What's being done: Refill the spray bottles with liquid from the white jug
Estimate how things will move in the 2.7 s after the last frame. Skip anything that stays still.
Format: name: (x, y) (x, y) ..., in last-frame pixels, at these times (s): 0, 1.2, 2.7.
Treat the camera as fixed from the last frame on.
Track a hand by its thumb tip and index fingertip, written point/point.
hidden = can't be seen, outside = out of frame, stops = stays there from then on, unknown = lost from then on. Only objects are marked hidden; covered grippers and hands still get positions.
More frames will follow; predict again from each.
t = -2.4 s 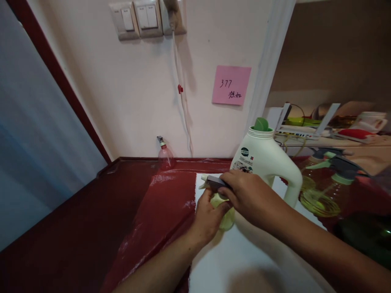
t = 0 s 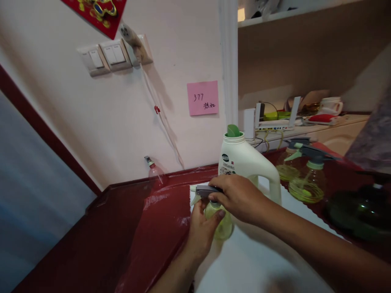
left hand: (225, 208)/(214, 196) (223, 199)/(214, 193) (220, 200)/(215, 193)

